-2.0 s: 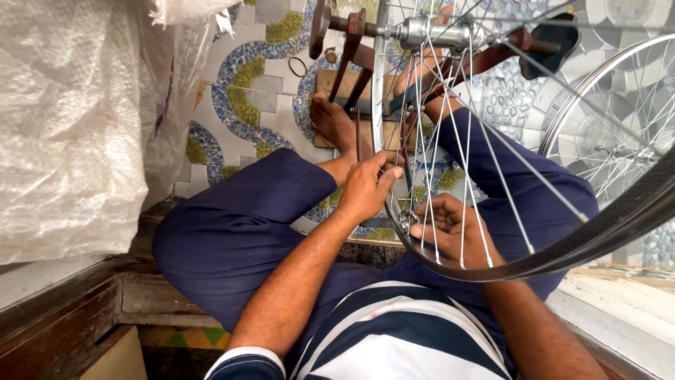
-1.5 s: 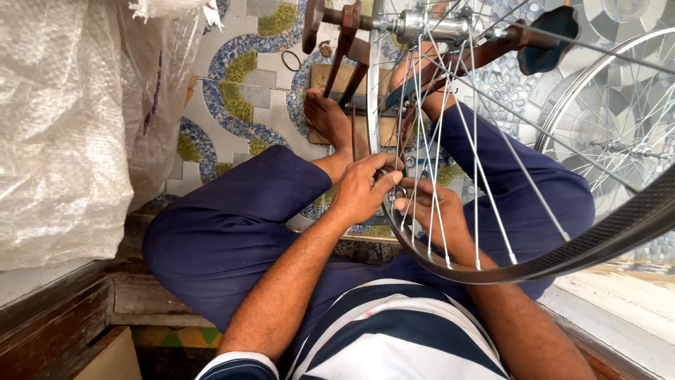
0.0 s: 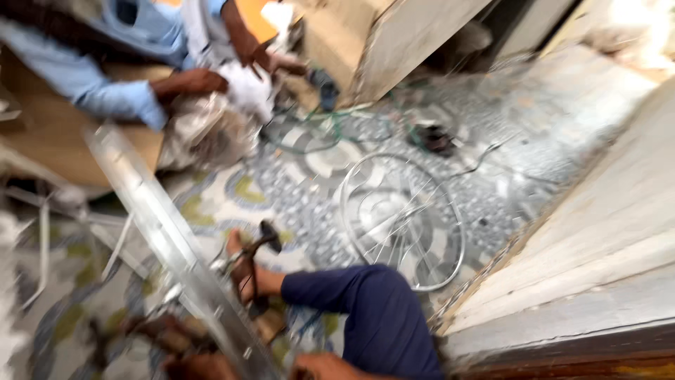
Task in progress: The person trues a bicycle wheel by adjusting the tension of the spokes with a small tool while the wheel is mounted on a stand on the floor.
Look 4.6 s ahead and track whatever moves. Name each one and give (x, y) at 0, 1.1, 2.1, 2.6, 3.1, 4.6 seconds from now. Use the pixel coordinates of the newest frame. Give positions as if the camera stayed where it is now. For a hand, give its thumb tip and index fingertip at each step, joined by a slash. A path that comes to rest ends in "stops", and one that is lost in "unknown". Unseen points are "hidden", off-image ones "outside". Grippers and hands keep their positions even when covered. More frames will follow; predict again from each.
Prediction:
bicycle wheel with dark patterned rim: hidden (218, 247) (219, 244) (215, 252) (216, 249) (198, 266)
small round metal spoke wrench: hidden (274, 369) (274, 365) (284, 351) (289, 364) (286, 343)
right hand: (243, 290)/(250, 292) (284, 370)/(271, 362) (295, 365)/(278, 355) (287, 351)/(277, 338) (287, 368)/(281, 364) (290, 344)/(280, 334)

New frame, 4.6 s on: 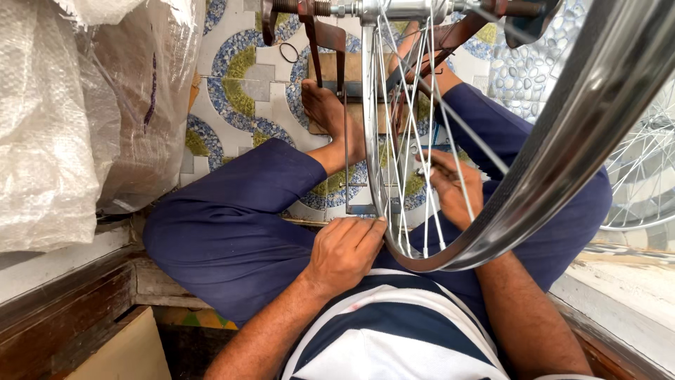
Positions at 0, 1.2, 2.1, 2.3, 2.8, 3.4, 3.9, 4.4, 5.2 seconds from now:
bicycle wheel with dark patterned rim: (406, 8) (410, 4) (406, 7) (407, 12) outside outside (422, 2) outside outside
small round metal spoke wrench: (424, 167) (382, 182) (390, 197) (389, 193) (401, 172) (399, 181) (412, 210) (405, 200) (396, 186)
left hand: (383, 237)/(384, 220) (393, 253)/(389, 231) (396, 267)/(392, 246) (367, 169)/(367, 161) (396, 151)/(396, 145) (404, 194)/(399, 170) (410, 214)/(411, 187) (399, 197)/(410, 173) (415, 196)/(397, 182)
right hand: (428, 171)/(423, 154) (369, 191)/(385, 177) (388, 211)/(384, 192) (393, 200)/(381, 188) (399, 181)/(401, 168) (408, 214)/(404, 199) (423, 244)/(424, 231) (420, 242)/(420, 231) (419, 244)/(420, 235)

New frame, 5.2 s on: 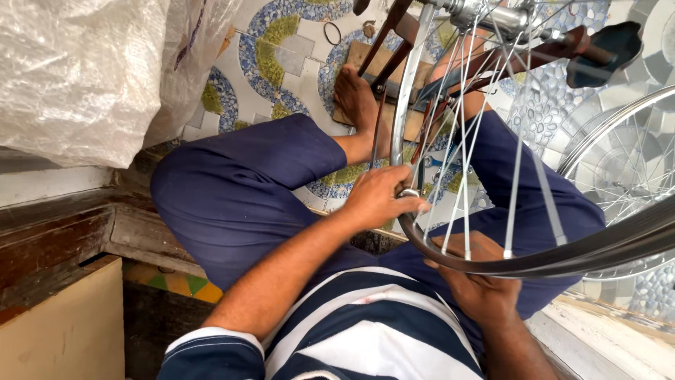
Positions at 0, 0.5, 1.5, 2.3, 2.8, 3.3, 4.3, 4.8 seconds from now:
bicycle wheel with dark patterned rim: (490, 16) (492, 22) (464, 31) (471, 35) (476, 39) (484, 23) (486, 13) (483, 20)
small round metal spoke wrench: (409, 196) (425, 230) (392, 189) (447, 183) (442, 182) (414, 194) (440, 225) (421, 209)
left hand: (427, 210)/(410, 192) (418, 234)/(437, 215) (395, 203)/(394, 170) (393, 246)/(402, 228) (399, 243)/(406, 227) (423, 169)/(408, 131) (454, 179)/(438, 152) (424, 171)/(429, 156)
right hand: (434, 256)/(438, 247) (465, 282)/(476, 266) (402, 199)/(401, 175) (440, 190)/(449, 173) (435, 193)/(446, 174) (415, 200)/(415, 177) (452, 223)/(425, 190) (423, 211)/(416, 196)

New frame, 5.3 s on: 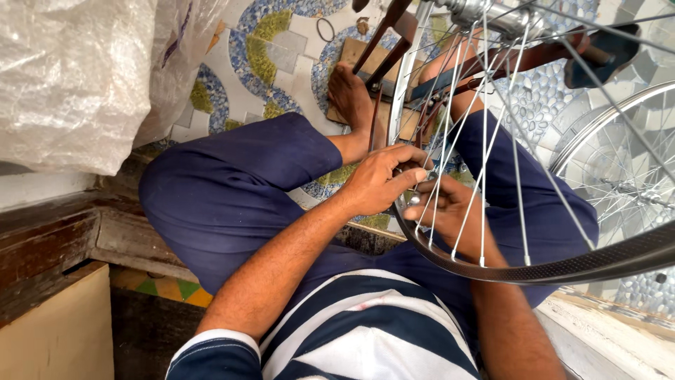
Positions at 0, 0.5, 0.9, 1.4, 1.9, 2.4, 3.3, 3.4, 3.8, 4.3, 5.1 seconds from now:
bicycle wheel with dark patterned rim: (491, 16) (488, 19) (494, 16) (506, 16) (498, 15) (498, 18) (493, 26) (493, 27) (486, 24) (483, 17) (483, 28)
small round metal spoke wrench: (415, 201) (414, 204) (419, 222) (411, 182) (412, 203) (410, 201) (420, 183) (418, 185) (407, 192) (404, 195) (403, 212)
left hand: (422, 173)/(425, 161) (417, 221)/(410, 197) (418, 232)/(429, 211) (417, 196)/(423, 178) (410, 214)/(425, 194) (416, 219)/(419, 195) (425, 178)/(410, 133) (425, 177)/(410, 134) (424, 179)/(406, 136) (429, 183)/(409, 140) (431, 194)/(410, 148)
right hand: (412, 210)/(416, 188) (416, 240)/(417, 226) (424, 260)/(430, 252) (438, 262)/(442, 255) (444, 266)/(447, 260) (450, 255)/(452, 243) (423, 188)/(422, 175) (422, 186)/(423, 171) (406, 194)/(409, 182) (397, 194)/(406, 185) (405, 225)/(397, 199)

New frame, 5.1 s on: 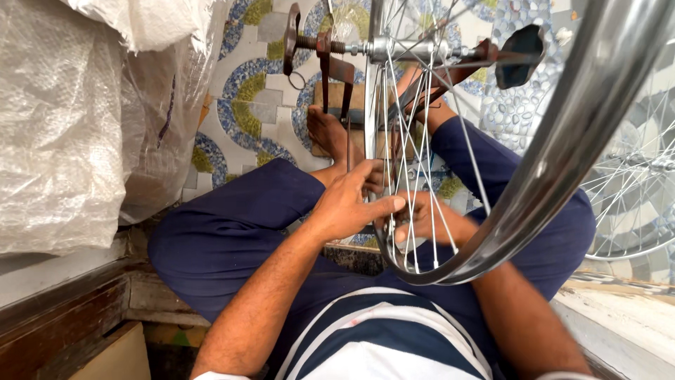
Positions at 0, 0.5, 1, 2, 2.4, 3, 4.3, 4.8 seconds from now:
bicycle wheel with dark patterned rim: (409, 51) (407, 52) (404, 53) (415, 50) (405, 51) (404, 55) (415, 44) (424, 40)
small round metal spoke wrench: (391, 224) (401, 181) (390, 213) (399, 239) (387, 226) (405, 177) (405, 215) (398, 205)
left hand: (402, 204)/(382, 165) (387, 186)/(373, 146) (380, 169)/(371, 129) (393, 192)/(380, 156) (389, 182)/(374, 148) (422, 304)/(406, 268) (399, 199)/(379, 149) (401, 192)/(382, 141)
right hand: (395, 236)/(384, 213) (400, 188)/(399, 172) (388, 213)/(390, 199) (409, 243)/(387, 219) (389, 242)/(382, 224) (408, 181)/(405, 166) (405, 220)/(403, 202) (397, 207)/(394, 197)

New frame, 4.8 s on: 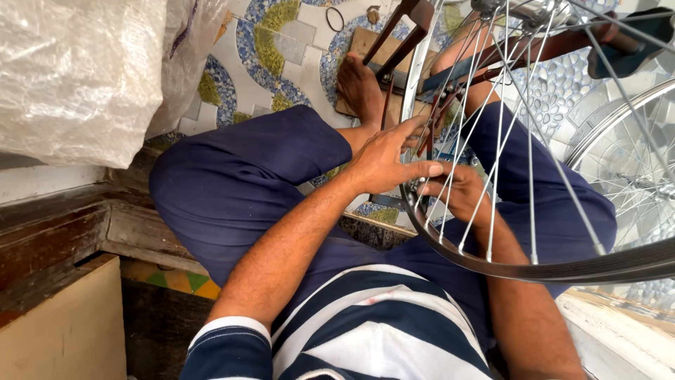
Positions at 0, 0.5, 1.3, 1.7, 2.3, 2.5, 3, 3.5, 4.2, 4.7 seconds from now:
small round metal spoke wrench: (421, 187) (424, 204) (418, 186) (425, 187) (429, 206) (431, 209) (431, 213) (424, 201) (423, 188) (420, 189)
left hand: (439, 173)/(421, 115) (450, 182)/(427, 122) (434, 151)/(421, 111) (442, 165)/(429, 126) (453, 172)/(437, 135) (455, 171)/(438, 135) (456, 176)/(434, 138) (451, 171)/(433, 133) (445, 164)/(429, 112) (440, 167)/(424, 117)
right hand: (420, 189)/(418, 177) (435, 209)/(426, 183) (420, 190)/(412, 182) (431, 189)/(424, 176) (442, 209)/(427, 181) (440, 214)/(424, 192) (440, 208)/(426, 170) (422, 212)/(420, 185) (427, 186)/(429, 170) (411, 188)/(418, 172)

